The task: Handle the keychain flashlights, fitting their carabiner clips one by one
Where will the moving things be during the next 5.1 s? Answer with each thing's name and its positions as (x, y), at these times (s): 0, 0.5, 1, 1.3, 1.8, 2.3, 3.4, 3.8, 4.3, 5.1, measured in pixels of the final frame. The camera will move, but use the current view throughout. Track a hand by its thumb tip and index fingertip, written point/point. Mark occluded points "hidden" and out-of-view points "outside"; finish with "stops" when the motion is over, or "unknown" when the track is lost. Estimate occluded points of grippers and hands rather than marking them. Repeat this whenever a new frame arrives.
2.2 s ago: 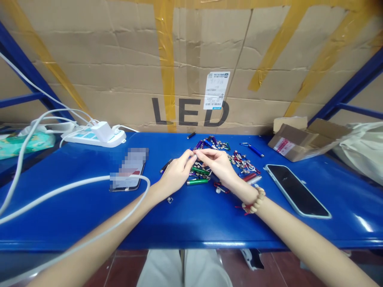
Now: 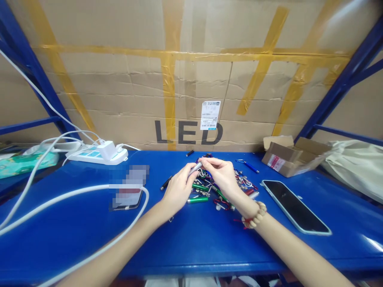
silver keychain flashlight: (194, 168) (197, 171) (193, 170) (193, 169) (188, 175) (193, 178) (192, 175) stops
left hand: (198, 170)/(200, 168) (202, 172)/(200, 178) unknown
right hand: (201, 160)/(199, 159) (199, 166)/(197, 166) (196, 165)/(195, 164) (207, 156)/(199, 159) (202, 161)/(199, 160) (192, 176)/(187, 162) (191, 181)/(190, 159) (190, 181)/(187, 161) (189, 183)/(187, 161) (189, 181)/(186, 178)

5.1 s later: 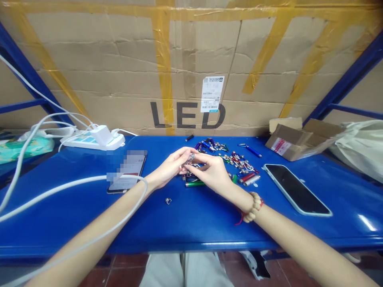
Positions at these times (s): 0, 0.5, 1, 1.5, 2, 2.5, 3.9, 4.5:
silver keychain flashlight: (190, 159) (190, 159) (190, 159) (187, 154) (189, 156) (178, 159) (175, 154) (175, 154)
left hand: (194, 150)/(199, 154) (195, 151)/(200, 154) (194, 150)/(200, 154) (191, 151)/(193, 153) (193, 163)/(191, 158) (184, 163)/(184, 169) (184, 162)/(176, 164) (185, 165)/(175, 163)
right hand: (187, 165)/(183, 162) (186, 167)/(188, 169) (187, 165)/(188, 169) (192, 154)/(191, 152) (191, 149)/(186, 152) (178, 152)/(174, 159) (170, 148)/(171, 155) (175, 150)/(175, 153)

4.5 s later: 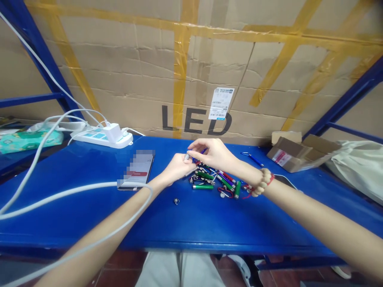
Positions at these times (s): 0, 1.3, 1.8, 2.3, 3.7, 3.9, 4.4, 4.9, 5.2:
silver keychain flashlight: (187, 157) (194, 152) (197, 154) (197, 157) (200, 153) (200, 153) (200, 154) (190, 153) (189, 154)
left hand: (194, 168)/(186, 165) (194, 155)/(195, 151) (200, 153)/(197, 161) (201, 155)/(195, 164) (206, 154)/(202, 155) (204, 153)/(201, 155) (205, 154)/(202, 156) (194, 145)/(196, 152) (193, 146)/(196, 153)
right hand: (188, 153)/(187, 155) (197, 148)/(195, 149) (201, 147)/(198, 147) (199, 152)/(196, 152) (234, 130)/(210, 145) (228, 132)/(211, 145) (216, 139)/(209, 142) (234, 135)/(226, 140) (229, 141)/(229, 144)

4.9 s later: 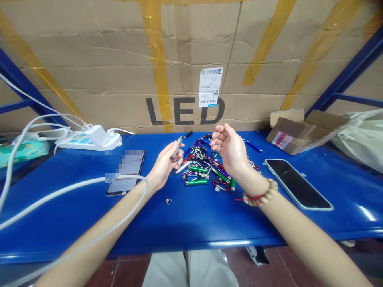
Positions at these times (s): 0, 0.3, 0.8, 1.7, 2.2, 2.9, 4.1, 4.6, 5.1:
silver keychain flashlight: (177, 149) (177, 150) (177, 151) (178, 151) (184, 150) (182, 163) (182, 167) (181, 160) (181, 160)
left hand: (180, 140)/(184, 147) (179, 141)/(184, 148) (179, 143)/(184, 149) (184, 143)/(185, 149) (189, 147)/(191, 151) (194, 168)/(179, 170) (191, 179)/(185, 176) (192, 169)/(179, 168) (181, 162)/(178, 168)
right hand: (223, 123)/(214, 130) (219, 130)/(218, 134) (208, 133)/(198, 136) (205, 135)/(195, 139) (190, 144)/(187, 141) (184, 155)/(179, 161) (178, 161)/(176, 168) (182, 154)/(182, 154) (182, 153)/(196, 164)

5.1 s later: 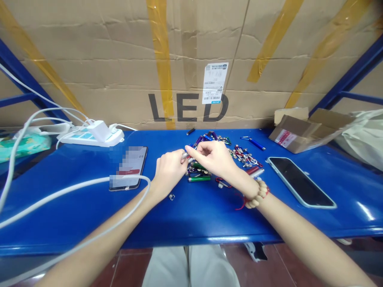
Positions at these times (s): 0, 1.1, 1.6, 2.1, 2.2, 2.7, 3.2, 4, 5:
silver keychain flashlight: (185, 156) (189, 161) (184, 155) (183, 154) (181, 156) (182, 158) (183, 157) (191, 147) (192, 147)
left hand: (184, 159)/(182, 164) (197, 165)/(199, 166) (196, 164)/(183, 165) (188, 155)/(188, 161) (186, 155)/(184, 165) (188, 165)/(184, 167) (189, 163)/(186, 167) (194, 143)/(193, 153) (194, 147)/(194, 155)
right hand: (186, 149)/(200, 160) (185, 150)/(192, 158) (183, 150)/(180, 146) (185, 151)/(184, 150) (184, 151)/(182, 152) (182, 152)/(181, 156) (183, 154)/(182, 161) (193, 141)/(191, 140) (192, 143)/(190, 140)

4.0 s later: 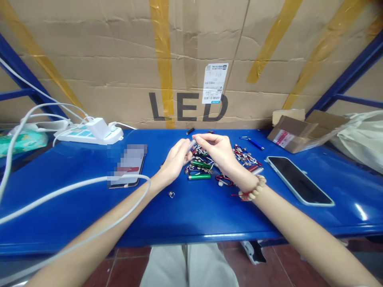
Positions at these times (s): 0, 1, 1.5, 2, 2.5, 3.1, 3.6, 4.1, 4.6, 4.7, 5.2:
silver keychain flashlight: (191, 144) (193, 144) (193, 145) (194, 146) (193, 147) (192, 147) (191, 148) (189, 156) stops
left hand: (194, 140)/(193, 150) (194, 144)/(194, 153) (195, 144)/(196, 151) (199, 145)/(196, 154) (198, 145)/(196, 158) (198, 147)/(198, 153) (196, 147)/(196, 156) (199, 163)/(199, 161) (194, 160)/(194, 163) (194, 160)/(195, 162) (193, 161)/(185, 165)
right hand: (194, 138)/(192, 137) (193, 139)/(190, 137) (193, 139)/(190, 140) (195, 142)/(191, 145) (193, 142)/(199, 153) (194, 143)/(194, 144) (192, 144)/(192, 145) (187, 149)/(188, 153) (185, 154)/(185, 155) (185, 154)/(185, 156) (186, 147)/(187, 155)

